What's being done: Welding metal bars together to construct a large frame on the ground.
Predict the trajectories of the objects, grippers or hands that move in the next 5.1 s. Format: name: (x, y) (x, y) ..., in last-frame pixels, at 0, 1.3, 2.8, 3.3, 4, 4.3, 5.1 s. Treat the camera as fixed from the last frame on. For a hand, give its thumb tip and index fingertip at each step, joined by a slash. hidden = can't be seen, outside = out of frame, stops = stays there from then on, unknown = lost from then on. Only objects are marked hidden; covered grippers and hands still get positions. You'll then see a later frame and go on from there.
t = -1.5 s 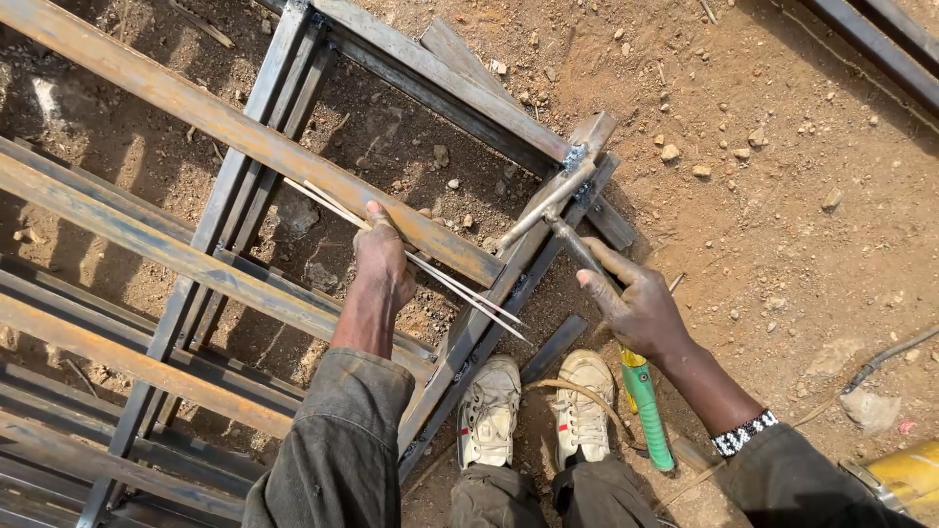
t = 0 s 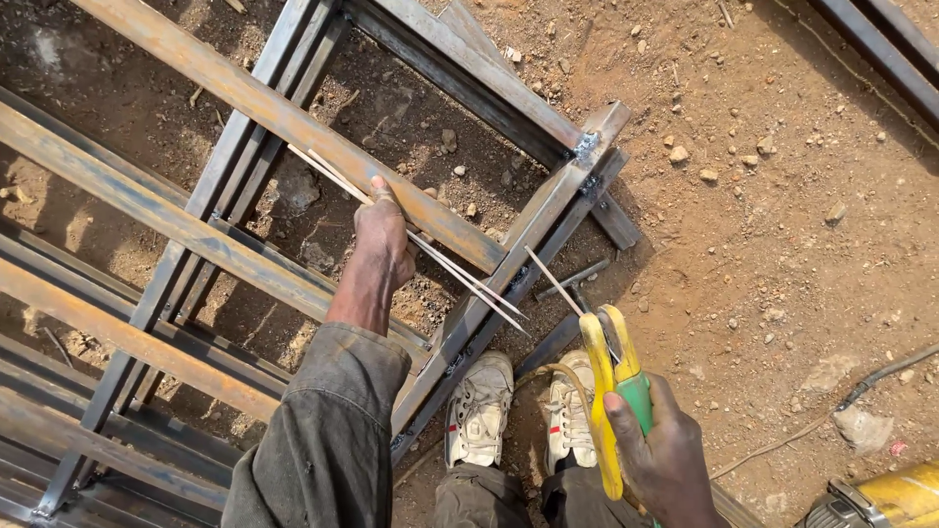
yellow and green electrode holder: (622, 399) (617, 391) (608, 402) (599, 405) (602, 404) (604, 403) (619, 399)
left hand: (375, 178)/(400, 190) (375, 177)/(409, 204) (376, 177)/(400, 192) (375, 178)/(402, 210) (375, 177)/(392, 194) (377, 177)/(394, 209) (377, 171)/(424, 206)
right hand: (613, 402)/(624, 402) (603, 398)/(616, 386) (589, 407)/(608, 396) (579, 409)/(606, 401) (579, 411)/(607, 401) (580, 408)/(603, 406) (594, 406)/(617, 397)

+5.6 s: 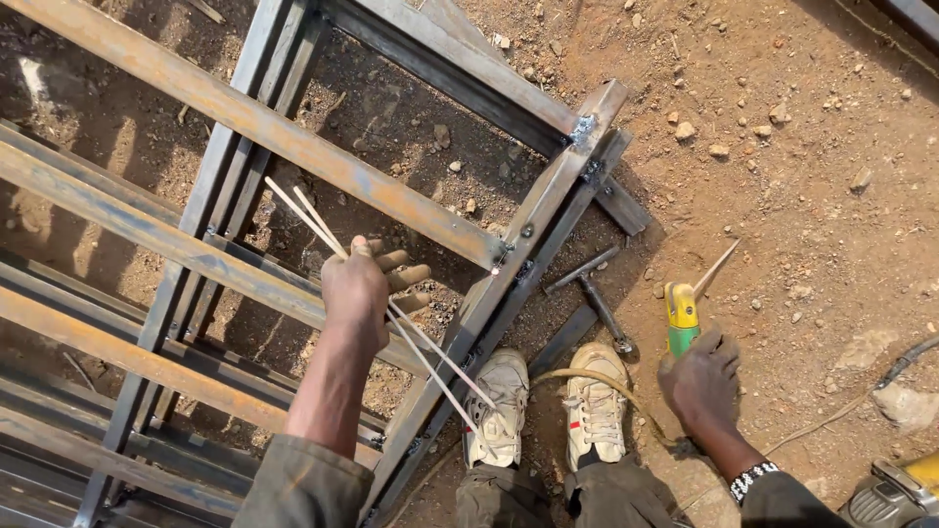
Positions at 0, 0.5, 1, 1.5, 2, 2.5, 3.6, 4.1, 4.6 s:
yellow and green electrode holder: (682, 334) (675, 356) stops
bunch of welding rods: (379, 299) (331, 364) (319, 348) (332, 342) (336, 341) (310, 347) (286, 337) (290, 333) (313, 337)
T-shaped metal socket wrench: (594, 295) (594, 295) (592, 331) (479, 342) (470, 329) (552, 322) (573, 306) stops
left hand: (355, 239)/(382, 246) (291, 311)/(314, 324) (286, 310)/(305, 314) (299, 303)/(315, 307) (302, 299)/(318, 305) (272, 310)/(285, 310) (235, 296)/(280, 298) (304, 319)/(319, 332) (274, 311)/(311, 329)
right hand: (661, 359)/(715, 327) (601, 321)/(608, 318) (583, 369)/(594, 359) (500, 379)/(498, 349) (484, 371)/(489, 337) (568, 353)/(560, 327) (389, 365)/(417, 354) (400, 373)/(420, 356) (414, 366)/(427, 342)

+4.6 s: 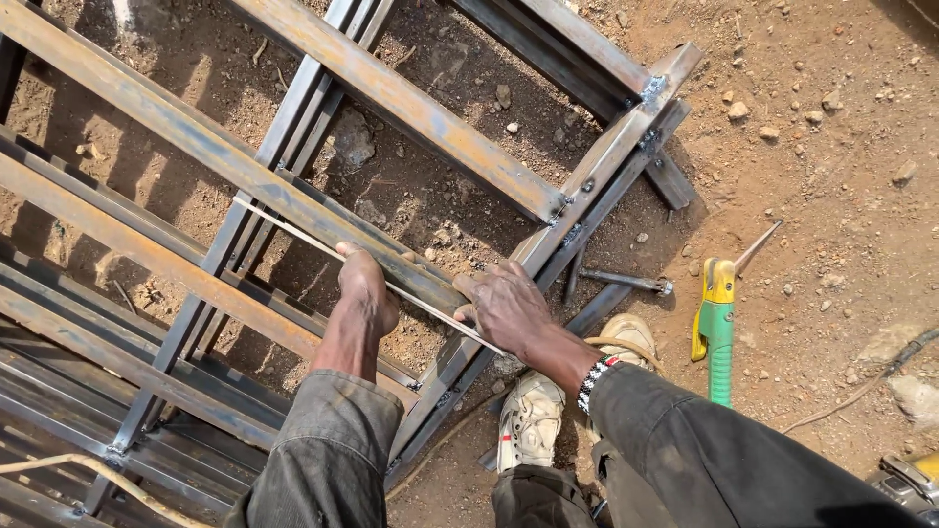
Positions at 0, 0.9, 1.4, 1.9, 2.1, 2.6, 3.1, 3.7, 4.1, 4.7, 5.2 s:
yellow and green electrode holder: (716, 326) (716, 326) (716, 326) (716, 326) (716, 326) (741, 345) (609, 444) (548, 468) (529, 472) (529, 464) (530, 462)
bunch of welding rods: (370, 277) (356, 289) (359, 298) (367, 301) stops
left hand: (340, 245)/(365, 272) (358, 271)/(368, 273) (333, 252)/(350, 263) (350, 255)/(362, 269) (349, 249)/(360, 272) (356, 251)/(370, 275) (351, 249)/(365, 274) (352, 250)/(367, 268) (351, 254)/(367, 271) (374, 270)/(371, 264) (352, 251)/(368, 269)
right hand: (459, 317)/(471, 297) (475, 320)/(482, 303) (475, 309)/(470, 298) (686, 307)/(692, 295) (721, 344)/(755, 356) (733, 361)/(731, 332) (596, 447)/(629, 420) (591, 446)/(613, 426) (583, 450)/(606, 437) (580, 445)/(607, 428) (580, 447)/(606, 420)

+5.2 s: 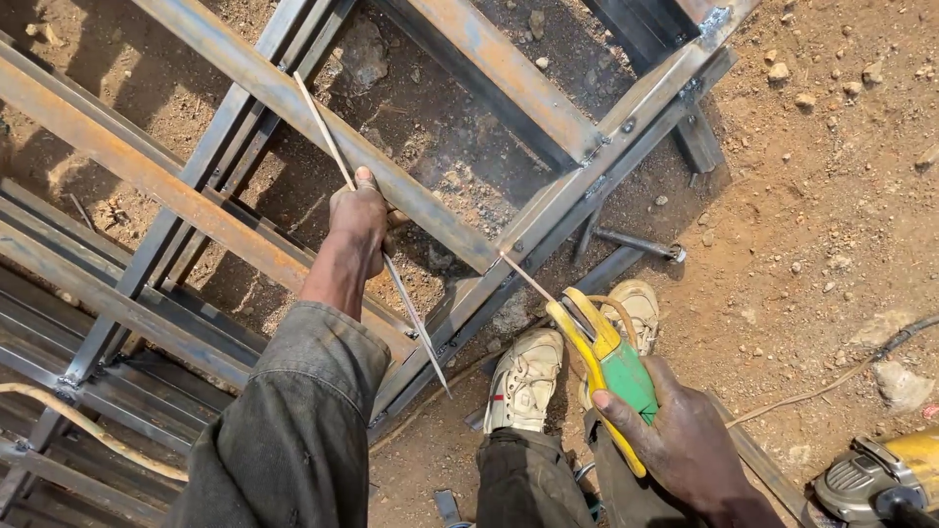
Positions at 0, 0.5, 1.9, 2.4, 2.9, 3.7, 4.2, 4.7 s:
yellow and green electrode holder: (616, 377) (618, 377) (592, 375) (582, 375) (575, 381) (636, 385) (826, 509) hidden
bunch of welding rods: (373, 235) (373, 234) (373, 234) (373, 234) (375, 234) (368, 242) (276, 492) (286, 330)
left hand: (359, 170)/(375, 195) (361, 166)/(371, 198) (361, 168)/(378, 190) (362, 166)/(376, 198) (363, 169)/(373, 201) (358, 206)/(372, 208) (314, 448)/(279, 406) (292, 310)/(275, 271)
right hand: (601, 397)/(625, 373) (605, 398)/(627, 380) (583, 412)/(615, 380) (585, 409)/(615, 387) (582, 409)/(613, 377) (601, 404)/(622, 378) (617, 416)/(631, 381) unknown

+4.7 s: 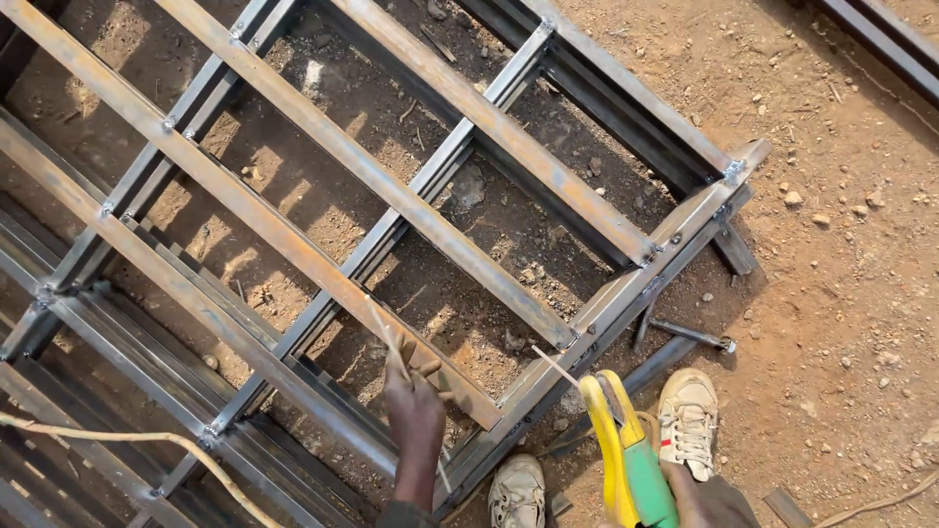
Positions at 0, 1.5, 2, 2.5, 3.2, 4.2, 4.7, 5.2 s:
yellow and green electrode holder: hidden (505, 211) (497, 206) (512, 211) (500, 209) (507, 216) (563, 178) (614, 113)
bunch of welding rods: (409, 393) (473, 303) (474, 299) (474, 293) (472, 298) (477, 293) (472, 297) (552, 239)
left hand: (417, 376)/(404, 345) (510, 302)/(499, 303) (503, 303)/(498, 303) (499, 295)/(497, 297) (503, 299)/(500, 299) (502, 298)/(498, 299) (508, 309)/(492, 313) (545, 173)/(529, 194)

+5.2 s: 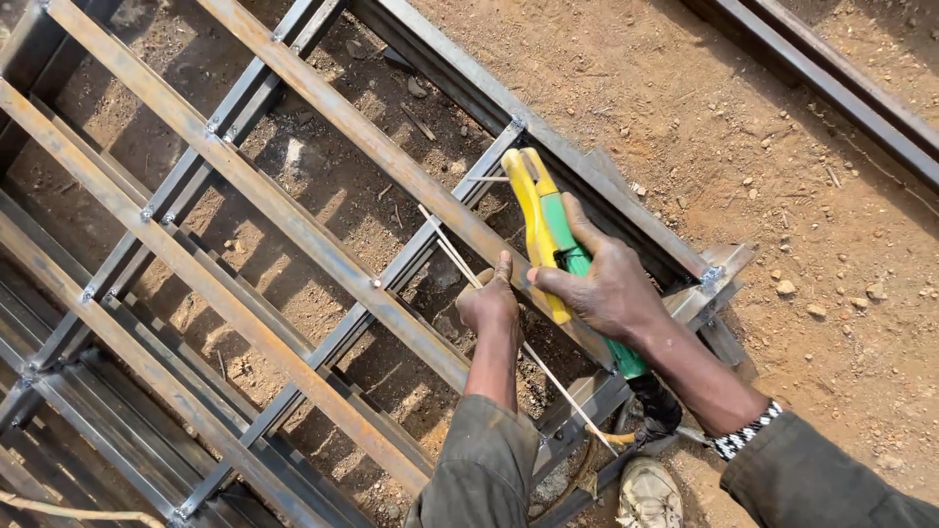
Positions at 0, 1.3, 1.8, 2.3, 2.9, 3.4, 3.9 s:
yellow and green electrode holder: (556, 241) (553, 228) (553, 234) (551, 233) (681, 372) (703, 492) (689, 499)
bunch of welding rods: (514, 329) (510, 336) (511, 339) (510, 336) (502, 332) (503, 386) outside
left hand: (506, 262)/(492, 278) (508, 272)/(503, 284) (510, 271)/(505, 283) (509, 270)/(504, 283) (505, 266)/(495, 281) (520, 352)/(524, 367) outside
right hand: (532, 271)/(562, 190) (540, 251)/(557, 186) (540, 259)/(558, 189) (538, 258)/(555, 192) (661, 401)/(701, 338) (665, 512)/(738, 456) (649, 520)/(731, 460)

